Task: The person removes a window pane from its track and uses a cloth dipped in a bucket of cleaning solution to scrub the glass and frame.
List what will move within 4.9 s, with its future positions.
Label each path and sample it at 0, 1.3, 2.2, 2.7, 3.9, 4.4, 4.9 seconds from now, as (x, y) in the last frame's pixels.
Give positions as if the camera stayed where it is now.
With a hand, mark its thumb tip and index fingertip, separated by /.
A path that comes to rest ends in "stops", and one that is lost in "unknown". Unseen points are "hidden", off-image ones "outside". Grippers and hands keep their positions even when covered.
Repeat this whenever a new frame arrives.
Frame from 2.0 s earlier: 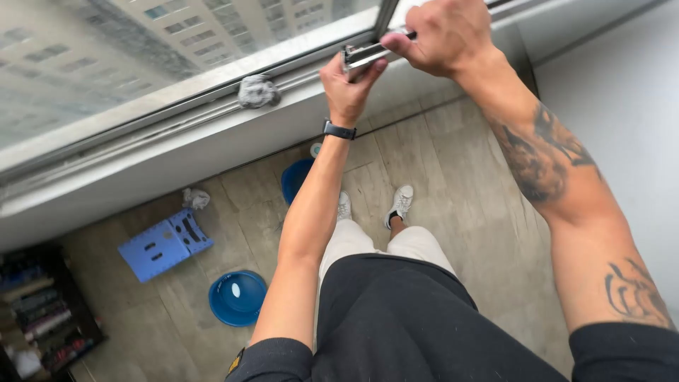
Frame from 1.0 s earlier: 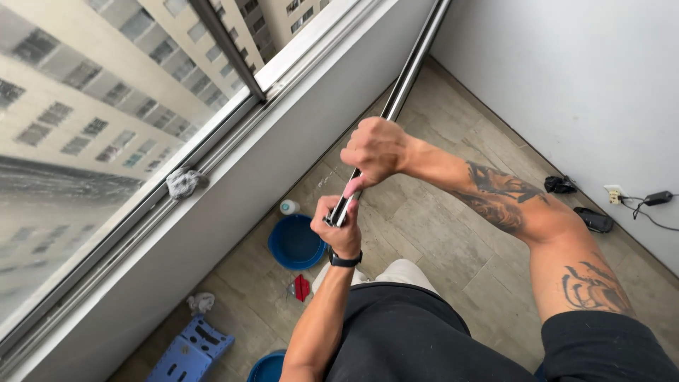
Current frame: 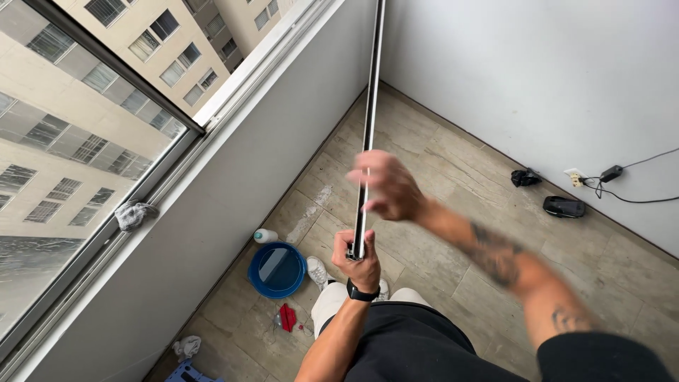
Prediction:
metal-framed glass window pane: (370, 122) (405, 133) (492, 109) (500, 88) (479, 40) (474, 55) (497, 36)
left hand: (369, 229)/(360, 246) (446, 119)/(440, 123) (552, 84)/(543, 88) (581, 67)/(576, 73) outside outside outside
right hand: (361, 213)/(347, 176) (420, 245)/(428, 250) (599, 211)/(582, 229) (672, 181)/(656, 201) unknown

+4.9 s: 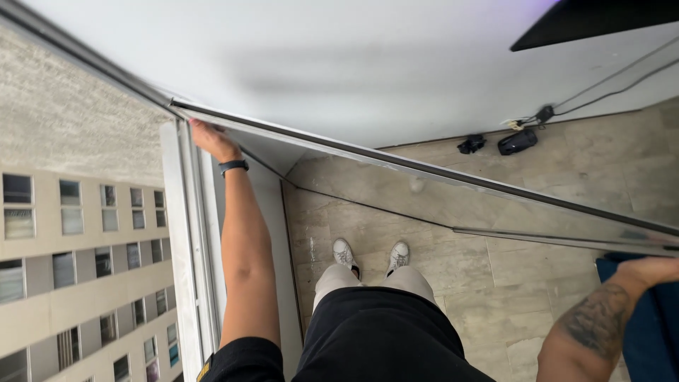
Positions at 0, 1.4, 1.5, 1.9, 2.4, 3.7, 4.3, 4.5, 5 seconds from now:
metal-framed glass window pane: (414, 191) (411, 231) (401, 232) (346, 249) (341, 260) outside outside outside outside
left hand: (189, 123)/(214, 133) (155, 154)/(163, 139) (164, 153)/(183, 141) (204, 174)/(222, 178) (176, 174)/(211, 182) outside outside outside outside

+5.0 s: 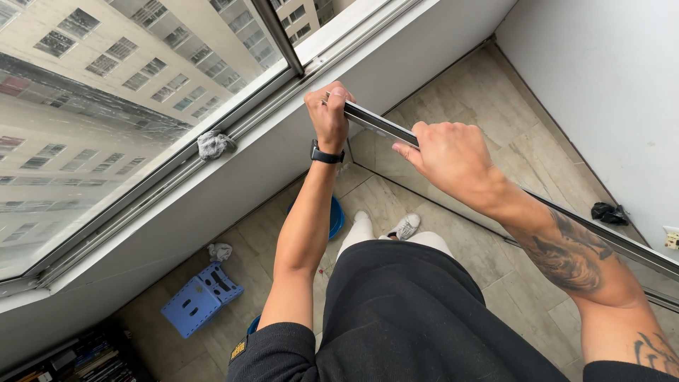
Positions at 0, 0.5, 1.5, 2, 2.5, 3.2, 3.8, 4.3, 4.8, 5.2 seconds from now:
metal-framed glass window pane: (493, 202) (465, 206) (531, 205) outside outside outside outside outside outside outside
left hand: (341, 88)/(352, 109) (320, 101)/(330, 121) (301, 97)/(313, 94) outside outside outside outside outside outside outside
right hand: (395, 146)/(430, 151) (371, 157)/(405, 159) outside/(670, 224) outside outside outside outside outside outside outside

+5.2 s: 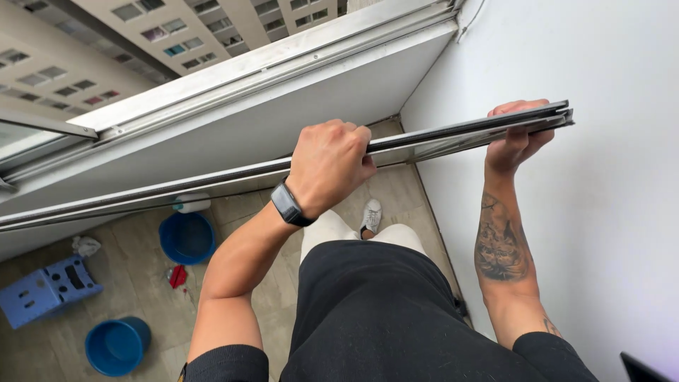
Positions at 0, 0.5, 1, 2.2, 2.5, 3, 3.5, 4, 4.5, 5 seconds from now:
metal-framed glass window pane: (286, 178) (278, 153) (271, 136) (284, 130) (282, 128) (276, 120) (292, 103) stops
left hand: (353, 158)/(347, 161) (355, 83)/(345, 75) (355, 27)/(348, 17) (361, 6)/outside (362, 7)/outside outside (286, 211)/(262, 205) (224, 334)/(208, 334) (115, 337)/(107, 337) (14, 321)/(8, 323)
right hand: (516, 113)/(509, 122) (484, 36)/(479, 35) outside outside outside (477, 12)/outside (266, 155)/(252, 138) (172, 291)/(159, 283) (30, 242)/(24, 240) outside

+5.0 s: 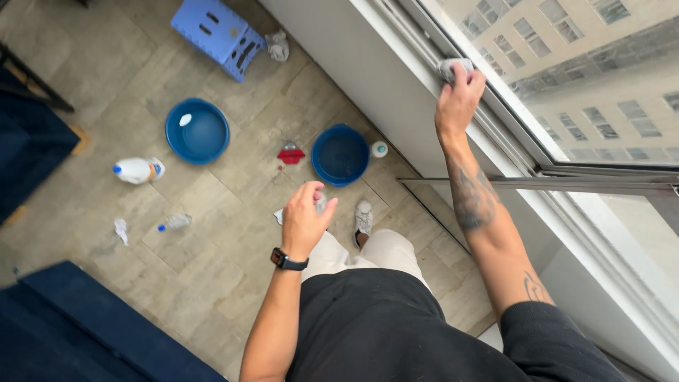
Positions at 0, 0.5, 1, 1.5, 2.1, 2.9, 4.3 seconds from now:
gray cleaning cloth: (454, 70) (413, 163) (383, 194) (429, 223) (400, 224) (331, 199) (344, 145)
left hand: (333, 200)/(323, 189) (426, 171)/(426, 145) (377, 179)/(388, 174) (417, 226)/(412, 206) (374, 242)/(369, 239) (341, 201)/(333, 197) (343, 146)/(342, 145)
right hand: (454, 87)/(453, 67) (419, 175)/(419, 167) (392, 199)/(395, 193) (432, 229)/(436, 227) (423, 233)/(423, 230) (342, 196)/(346, 189) (373, 146)/(390, 139)

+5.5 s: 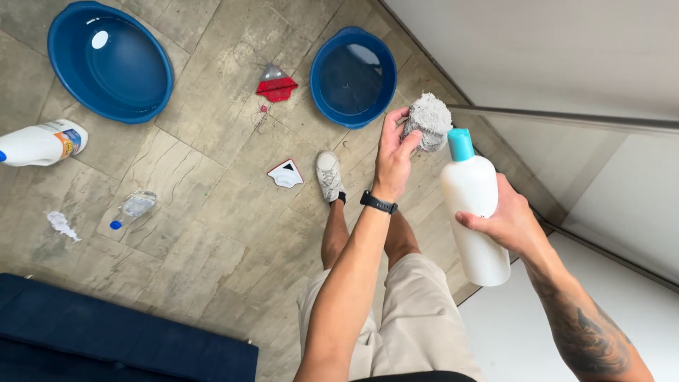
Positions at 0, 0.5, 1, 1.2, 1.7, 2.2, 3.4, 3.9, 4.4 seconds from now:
gray cleaning cloth: (428, 121) (430, 125) (441, 112) (441, 103) (380, 109) (372, 148) (376, 134) stops
white bottle with teal cap: (474, 210) (481, 205) (505, 172) (510, 149) (466, 80) (436, 66) (392, 53) (392, 53) hidden
left hand: (419, 132)/(411, 108) (419, 134)/(414, 114) (430, 120)/(423, 102) (430, 110)/(422, 92) (372, 113)/(368, 101) (368, 146)/(365, 137) (370, 156)/(367, 153) (200, 96)/(203, 92) (134, 40)/(139, 37)
right hand: (449, 217)/(479, 182) (455, 215)/(482, 188) (466, 196)/(490, 172) (465, 184)/(491, 159) (437, 122)/(467, 101) (425, 103)/(452, 84) (412, 110)/(423, 99) outside outside

